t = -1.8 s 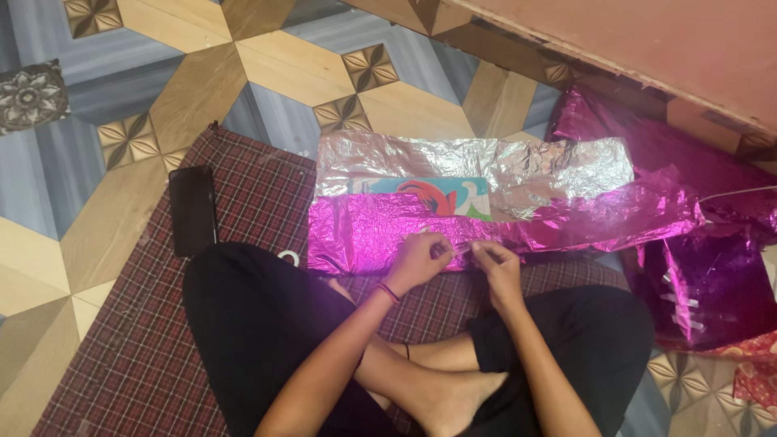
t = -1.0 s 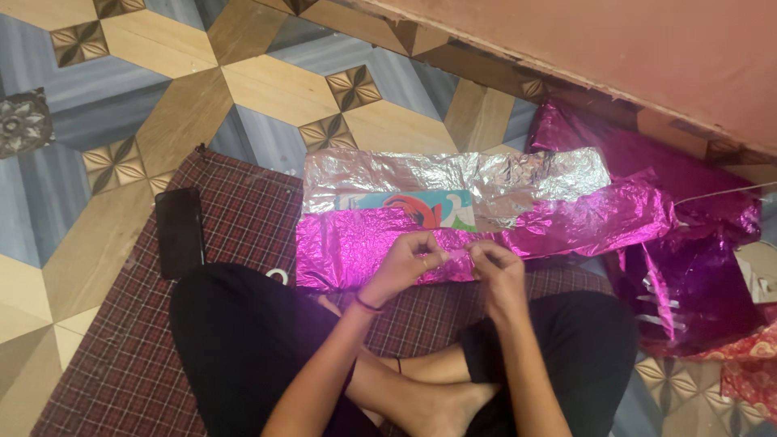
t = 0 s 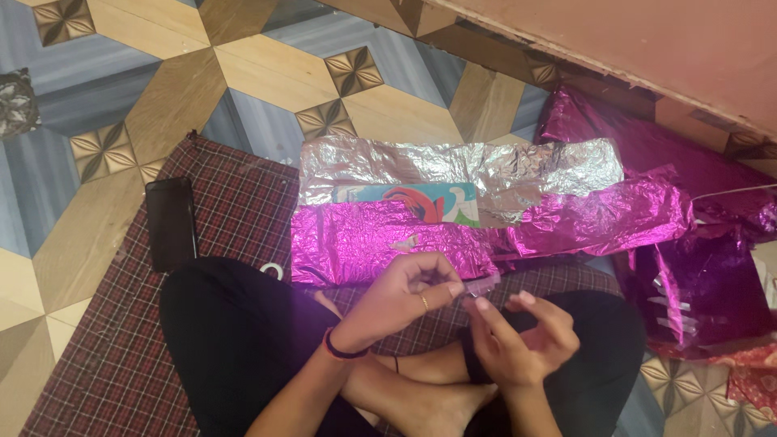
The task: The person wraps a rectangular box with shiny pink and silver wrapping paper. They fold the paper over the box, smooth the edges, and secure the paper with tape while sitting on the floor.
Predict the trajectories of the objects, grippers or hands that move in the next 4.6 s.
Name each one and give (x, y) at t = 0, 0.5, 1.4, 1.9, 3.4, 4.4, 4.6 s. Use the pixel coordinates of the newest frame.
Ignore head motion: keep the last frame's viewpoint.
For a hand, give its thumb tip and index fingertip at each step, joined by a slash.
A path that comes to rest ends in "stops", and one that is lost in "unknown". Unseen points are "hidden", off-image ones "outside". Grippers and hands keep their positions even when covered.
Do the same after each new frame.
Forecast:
strip of clear tape: (481, 285) (474, 277) (432, 244) (440, 243) hidden hidden hidden
left hand: (458, 291)/(458, 290) (451, 283)/(451, 283) (423, 245)/(420, 241) (431, 249)/(426, 247) (401, 227)/(408, 221) (417, 205)/(412, 206) (421, 203)/(419, 205)
right hand: (476, 295)/(483, 305) (472, 289)/(474, 283) (483, 259)/(467, 245) (473, 252)/(452, 231) (416, 269)/(423, 242) (415, 263)/(419, 241) (409, 265)/(415, 241)

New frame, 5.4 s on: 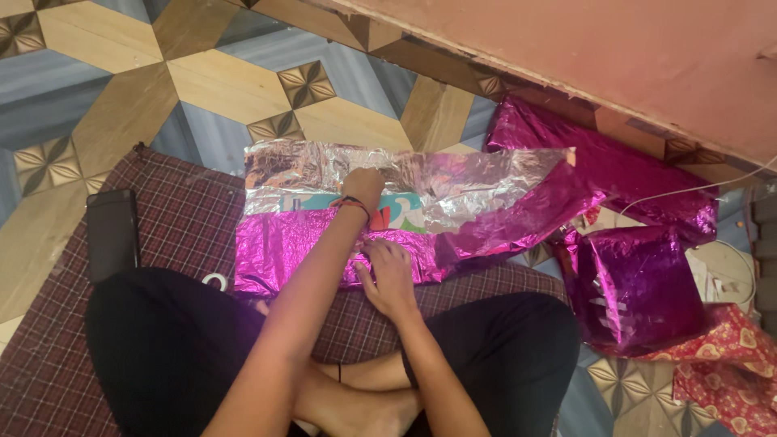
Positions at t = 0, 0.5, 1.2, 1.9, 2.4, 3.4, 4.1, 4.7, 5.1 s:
strip of clear tape: hidden hidden (380, 269) (377, 268) (374, 260) (375, 257) (370, 268) (363, 253) (388, 235)
left hand: (370, 184)/(371, 185) (346, 219)/(345, 219) (377, 282)/(377, 249) (377, 277)/(375, 263) (365, 256)/(366, 257) (363, 254)/(366, 263) (365, 263)/(367, 270) (357, 253)/(357, 258) (386, 240)/(381, 235)
right hand: (357, 264)/(363, 249) (365, 265)/(368, 250) (400, 254)/(389, 264) (384, 261)/(370, 270) (395, 252)/(379, 259) (385, 258)/(392, 255) (369, 269)/(383, 268) (382, 266)/(407, 240) (379, 267)/(424, 229)

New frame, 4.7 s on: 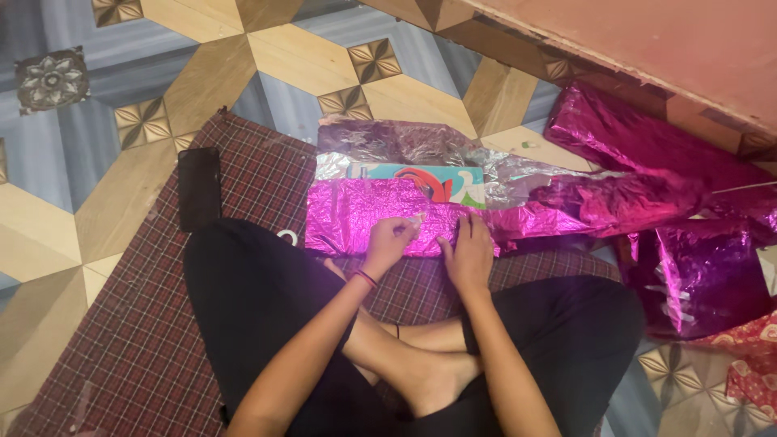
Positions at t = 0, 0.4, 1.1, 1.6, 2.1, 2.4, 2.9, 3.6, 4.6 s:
strip of clear tape: (420, 227) (446, 211) hidden hidden hidden hidden hidden hidden hidden
left hand: (415, 227)/(414, 231) (444, 216)/(439, 211) (460, 209)/(456, 206) stops
right hand: (439, 240)/(465, 217) (434, 242)/(481, 208) (430, 241)/(476, 206) (429, 242)/(471, 209) (429, 242)/(475, 207) (429, 240)/(471, 206) (430, 239)/(471, 206) (431, 240)/(481, 204) (429, 245)/(466, 205)

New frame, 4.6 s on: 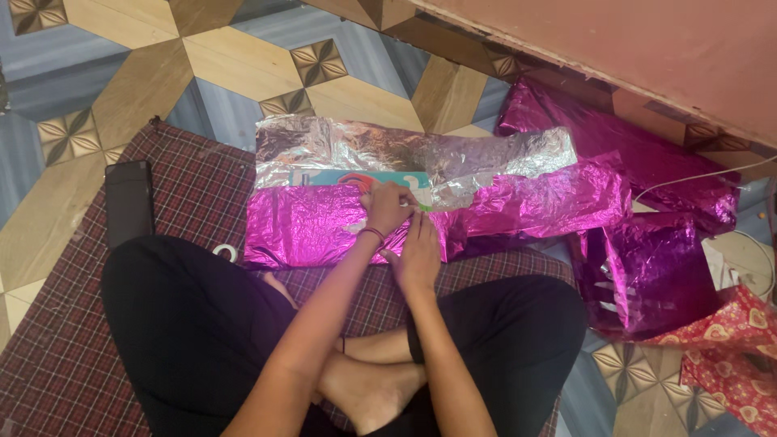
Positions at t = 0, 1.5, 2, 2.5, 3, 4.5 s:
left hand: (414, 208)/(411, 205) (409, 199)/(403, 199) (415, 201)/(405, 197) (369, 203)/(364, 197) (359, 240)/(353, 223) (382, 272)/(378, 226)
right hand: (382, 253)/(418, 210) (384, 254)/(420, 212) (390, 253)/(420, 212) (389, 239)/(424, 207) (401, 236)/(424, 212) (386, 246)/(397, 218)

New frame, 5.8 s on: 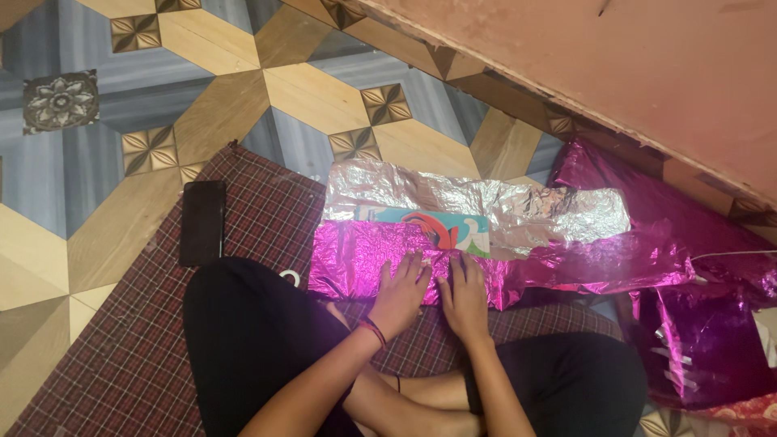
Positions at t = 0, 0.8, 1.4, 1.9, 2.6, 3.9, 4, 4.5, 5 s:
pink and silver wrapping paper sheet: (488, 259) (488, 258) (489, 263) (493, 269) (491, 286) (464, 297) (462, 299) (496, 300) (464, 303)
turquoise printed rectangular box: (427, 232) (427, 232) (427, 232) (435, 243) (430, 274) (423, 236) (419, 235) (444, 232) (477, 229)
left hand: (417, 301)/(427, 264) (420, 290)/(429, 267) (433, 299)/(433, 276) (435, 295)/(435, 276) (435, 325)/(430, 317) (377, 264)/(333, 256) (373, 264)/(342, 259) (403, 258)/(393, 252) (391, 240)/(394, 217)
right hand: (441, 278)/(455, 256) (443, 281)/(456, 256) (455, 281)/(474, 262) (455, 285)/(474, 266) (457, 292)/(471, 271) (498, 326)/(511, 323) (502, 329)/(513, 326) (479, 372)/(491, 368) (493, 380)/(502, 365)

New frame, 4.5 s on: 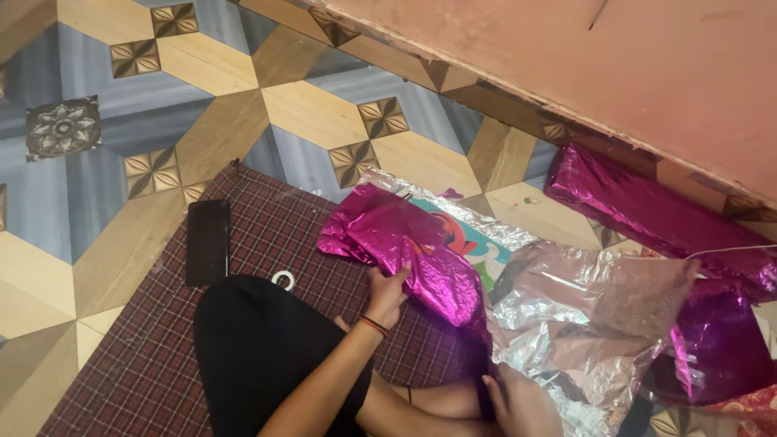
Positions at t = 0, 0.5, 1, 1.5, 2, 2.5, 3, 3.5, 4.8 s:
pink and silver wrapping paper sheet: (500, 303) (470, 307) (410, 328) (425, 298) (429, 284) (436, 294) (437, 311) (438, 302) (433, 305)
turquoise printed rectangular box: (447, 239) (482, 234) (416, 267) (424, 249) (436, 229) (444, 259) stops
left hand: (407, 266)/(397, 261) (397, 249)/(398, 226) (360, 248)/(355, 242) (370, 256)/(354, 247) (367, 249)/(365, 243) (417, 272)/(406, 244) (427, 324)/(426, 322) (452, 282)/(452, 261) (395, 336)/(393, 328)
right hand: (487, 375)/(499, 371) (502, 383)/(510, 367) (558, 329)/(560, 313) (491, 303)/(488, 305) (503, 275)/(499, 273) (500, 272)/(496, 277) (488, 267)/(499, 269) stops

